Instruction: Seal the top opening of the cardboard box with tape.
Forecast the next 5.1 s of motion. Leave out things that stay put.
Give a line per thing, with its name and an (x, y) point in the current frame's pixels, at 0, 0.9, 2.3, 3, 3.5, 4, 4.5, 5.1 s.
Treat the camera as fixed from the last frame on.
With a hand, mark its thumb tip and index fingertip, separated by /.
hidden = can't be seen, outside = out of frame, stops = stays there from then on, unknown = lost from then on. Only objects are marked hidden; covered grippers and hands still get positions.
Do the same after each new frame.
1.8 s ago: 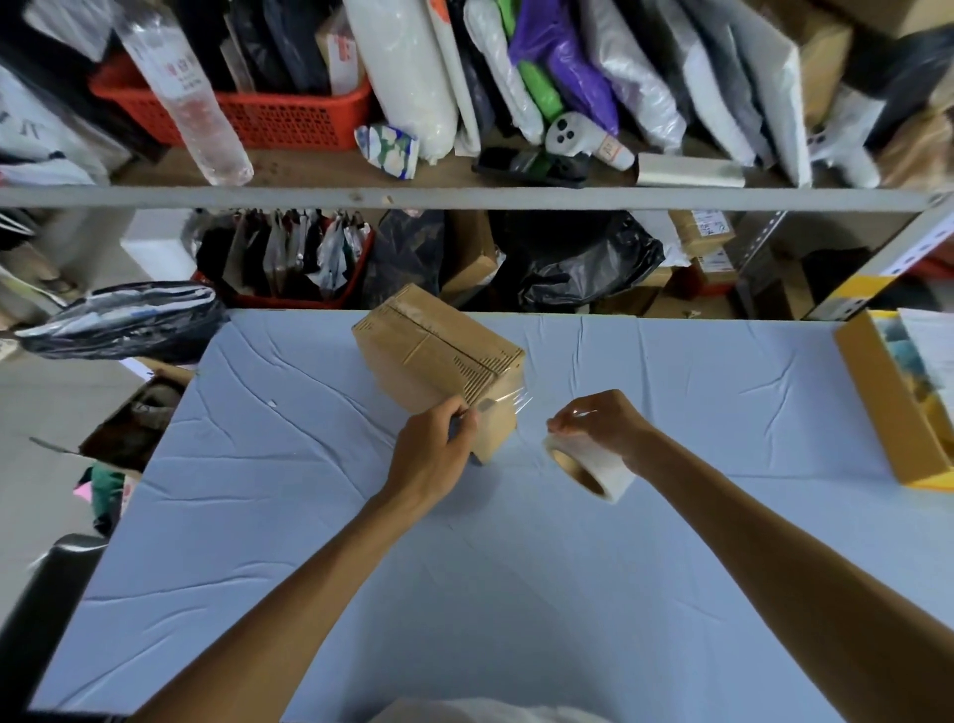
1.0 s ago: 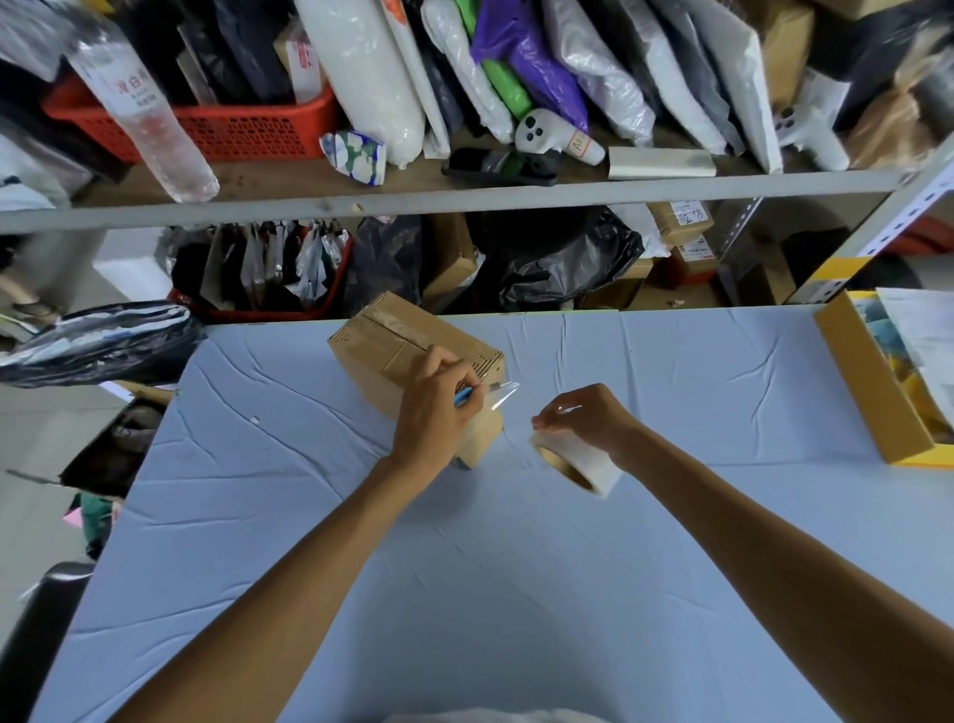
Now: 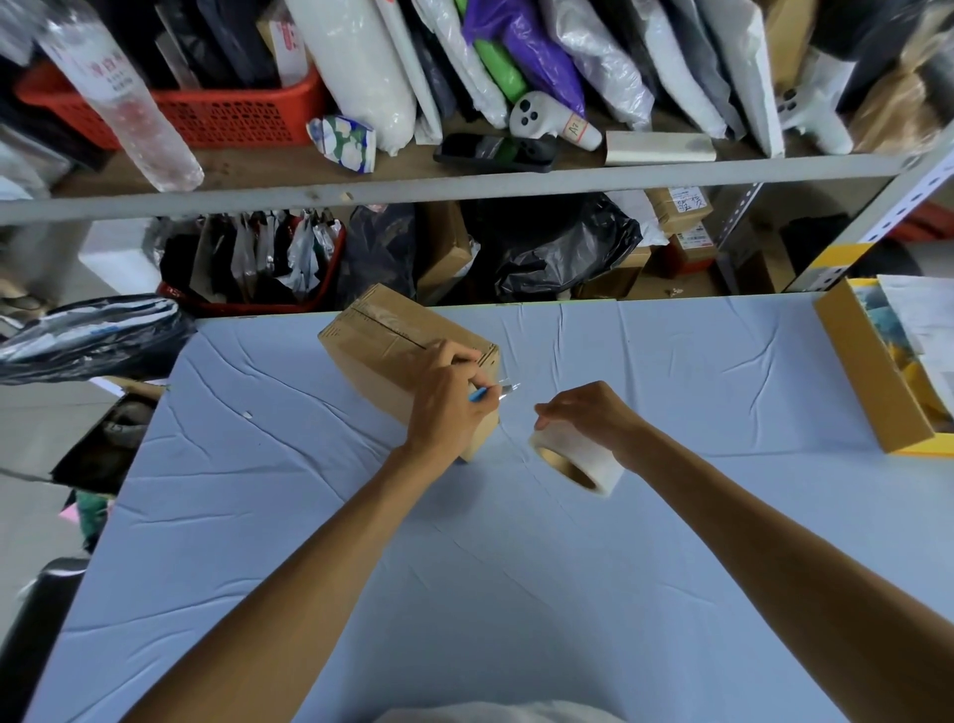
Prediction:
roll of clear tape: (577, 456) (569, 455) (585, 462) (634, 462) (599, 463) (584, 476) (588, 470) (559, 457)
blue-handled knife: (483, 394) (483, 408) (493, 401) (481, 409) (486, 412) (485, 411) (485, 411) (469, 421)
left hand: (495, 389)/(484, 395) (487, 407)/(483, 416) (501, 400)/(492, 404) (493, 409)/(484, 414) (494, 407)/(485, 410) (495, 408)/(484, 411) (494, 406)/(485, 411) (473, 419)/(462, 424)
right hand: (532, 407)/(543, 427) (530, 410)/(530, 423) (536, 417)/(541, 432) (588, 455)/(592, 453) (562, 442)/(561, 450) (552, 465)/(559, 469) (559, 456)/(567, 451) (542, 493)/(544, 413)

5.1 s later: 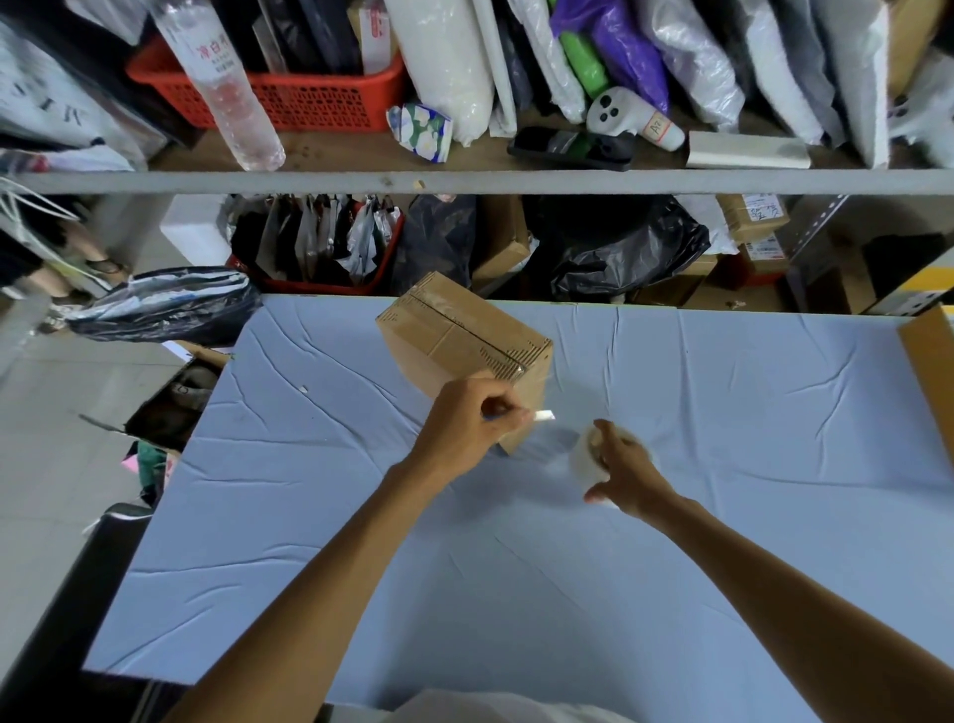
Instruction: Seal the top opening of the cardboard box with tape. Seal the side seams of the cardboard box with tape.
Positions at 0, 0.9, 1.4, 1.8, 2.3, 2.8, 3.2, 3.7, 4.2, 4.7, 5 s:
brown cardboard box: (464, 355) (464, 355) (464, 352) (463, 352) (462, 351) (463, 353) (446, 379) (456, 443) (447, 454) (443, 450) (453, 450)
blue-handled knife: (528, 416) (462, 478) (481, 598) stops
left hand: (532, 415)/(520, 419) (483, 480)/(455, 456) (536, 380)/(541, 329) (523, 381)/(537, 332) (527, 380)/(537, 330) (481, 410)/(536, 325) (493, 417)/(522, 321) (526, 460)/(505, 352) (524, 454)/(485, 349) (516, 467)/(501, 367) (522, 470)/(527, 368)
right hand: (588, 497)/(595, 416) (550, 438)/(563, 391) (548, 392)/(558, 375) (539, 386)/(555, 372) (544, 357)/(554, 364) (520, 387)/(541, 387) (513, 376)/(524, 377) (528, 424)/(519, 416) (520, 418)/(519, 412) (505, 435)/(520, 425) (522, 461)/(535, 429)

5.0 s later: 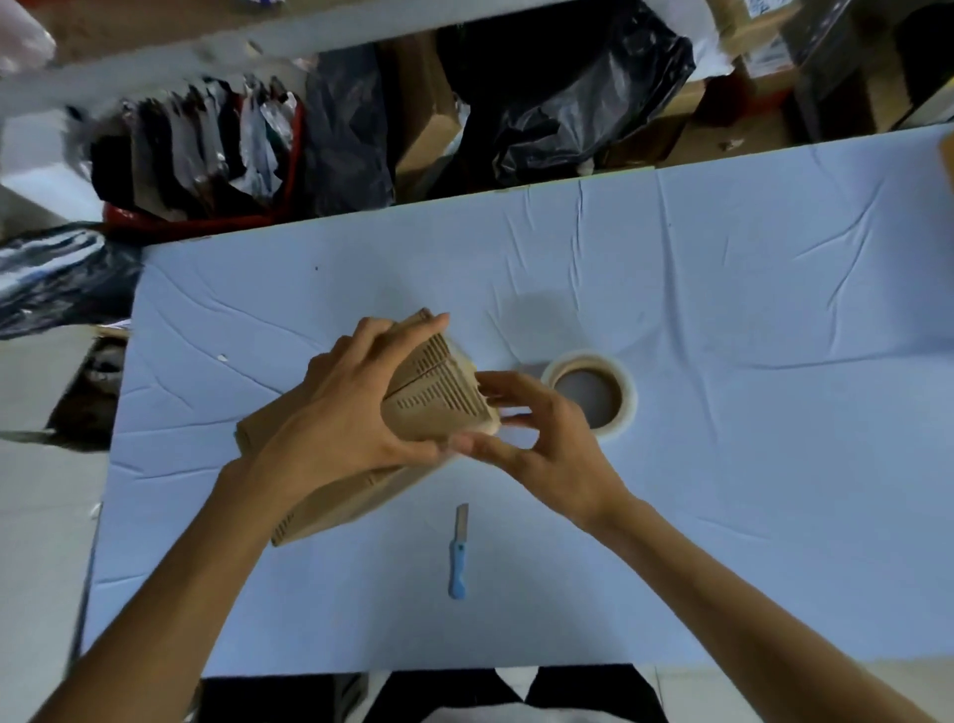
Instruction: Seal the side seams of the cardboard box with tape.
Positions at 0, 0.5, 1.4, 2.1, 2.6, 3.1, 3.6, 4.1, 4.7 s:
roll of clear tape: (587, 397) (586, 396) (543, 233) (563, 301) (556, 346) (565, 437) (583, 487) (531, 485) (526, 472)
left hand: (456, 444)/(444, 308) (450, 429)/(436, 295) (480, 239)/(470, 199) (448, 225)/(452, 242) (466, 241)/(446, 239) (436, 270)/(424, 271) (455, 277)/(442, 270) (420, 293)/(402, 278) (430, 289)/(415, 277)
right hand: (454, 433)/(474, 379) (628, 463)/(597, 433) (531, 302)/(524, 237) (524, 298)/(558, 288) (514, 324)/(537, 326) (505, 357)/(580, 405) (514, 413)/(588, 448) (494, 418)/(524, 459) (488, 405)/(514, 439)

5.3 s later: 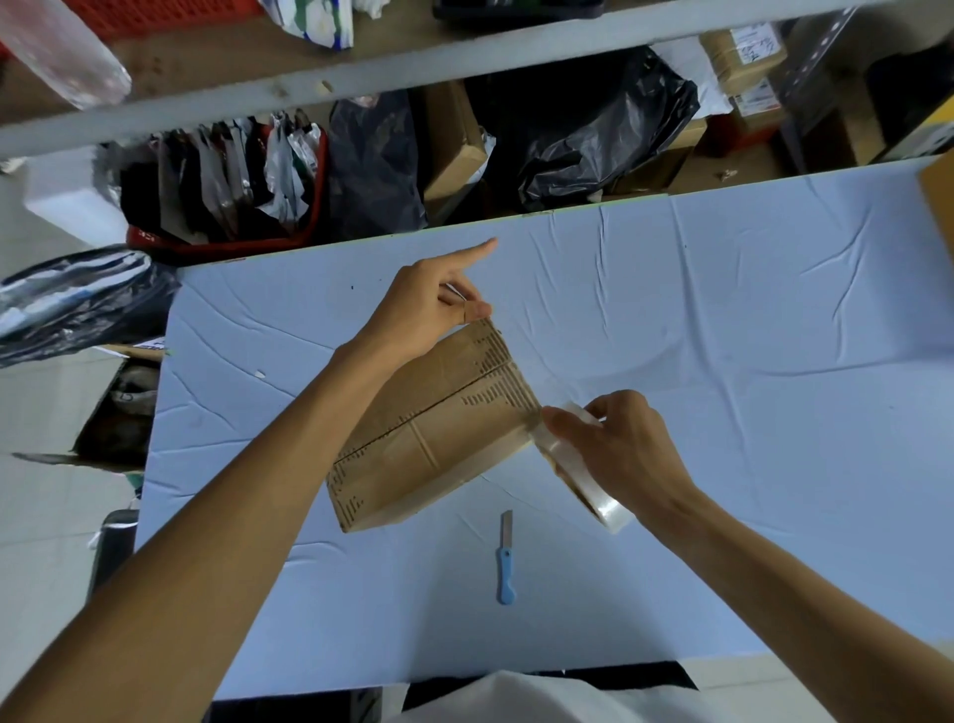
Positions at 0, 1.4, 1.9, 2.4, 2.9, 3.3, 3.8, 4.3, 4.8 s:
brown cardboard box: (429, 425) (430, 474) (425, 474) (426, 412) (422, 398) (424, 393) (423, 403) (419, 383) (420, 376)
roll of clear tape: (587, 468) (596, 455) (593, 456) (580, 421) (577, 427) (577, 425) (582, 423) (578, 415) (620, 477)
left hand: (491, 306)/(492, 237) (490, 366)/(489, 350) (496, 485)/(492, 349) (483, 424)/(504, 300) (489, 333)/(509, 295) (490, 332)/(522, 296) (516, 417)/(524, 331) (507, 378)/(531, 329) (508, 378)/(532, 337)
right hand: (546, 402)/(567, 437) (558, 456)/(590, 396) (551, 451)/(588, 395) (537, 412)/(582, 362) (558, 402)/(578, 365) (559, 401)/(586, 358) (558, 394)/(586, 355) (564, 406)/(576, 368) (572, 405)/(587, 394)

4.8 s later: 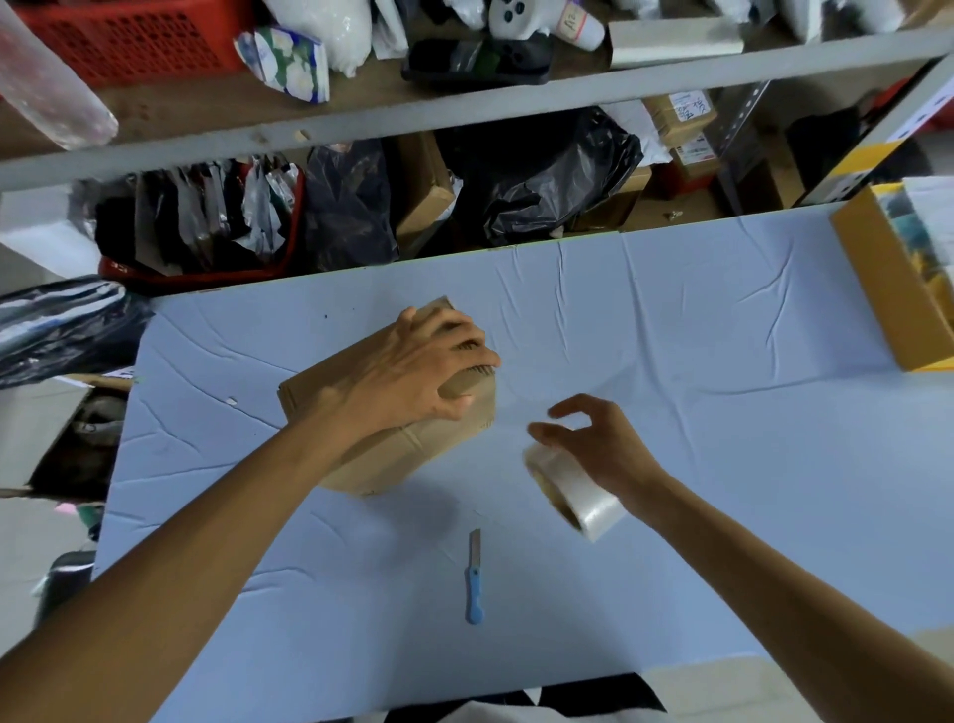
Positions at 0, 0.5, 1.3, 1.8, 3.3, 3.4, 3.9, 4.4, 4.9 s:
roll of clear tape: (575, 487) (585, 475) (598, 477) (593, 488) (585, 475) (582, 473) (568, 476) (583, 478) (590, 479)
blue-handled knife: (474, 575) (474, 575) (474, 575) (474, 575) (481, 445) (472, 423) (460, 399) (475, 401) (483, 402)
left hand: (470, 397)/(493, 359) (466, 393)/(489, 359) (467, 386)/(489, 355) (467, 385)/(491, 356) (495, 434)/(497, 443) (488, 412)/(489, 415) (475, 388)/(464, 398) (489, 388)/(474, 396) (498, 394)/(484, 400)
right hand: (529, 421)/(544, 412) (537, 433)/(542, 426) (560, 432)/(559, 429) (553, 439)/(555, 435) (546, 428)/(548, 423) (544, 427)/(545, 422) (531, 431)/(532, 425) (553, 418)/(550, 424) (560, 420)/(558, 426)

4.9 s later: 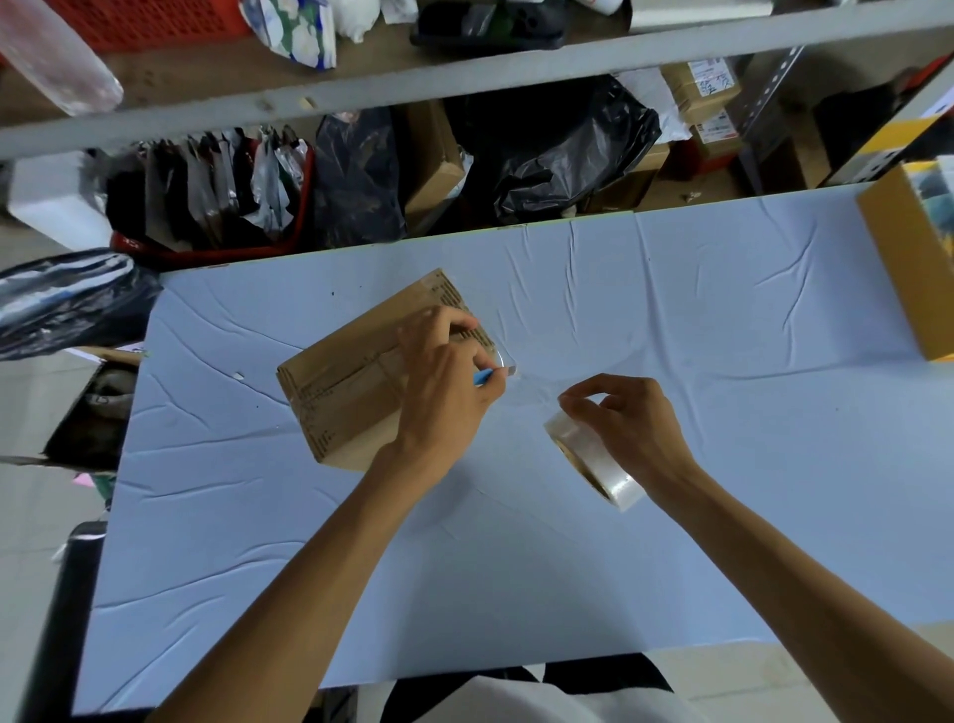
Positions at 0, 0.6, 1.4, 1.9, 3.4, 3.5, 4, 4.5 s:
roll of clear tape: (595, 458) (601, 455) (602, 468) (590, 466) (620, 493) (619, 496) (594, 450) (569, 407)
blue-handled knife: (486, 376) (467, 366) (489, 384) (495, 386) (475, 394) stops
left hand: (503, 370)/(488, 376) (483, 359)/(470, 371) (505, 378)/(489, 385) (507, 386)/(488, 388) (487, 396)/(474, 399) stops
right hand: (566, 397)/(563, 403) (573, 394)/(569, 400) (568, 409)/(563, 419) (550, 410)/(546, 420) (586, 456)/(583, 462) (585, 457)/(584, 463) (580, 433)/(596, 430) (552, 452)/(539, 396)

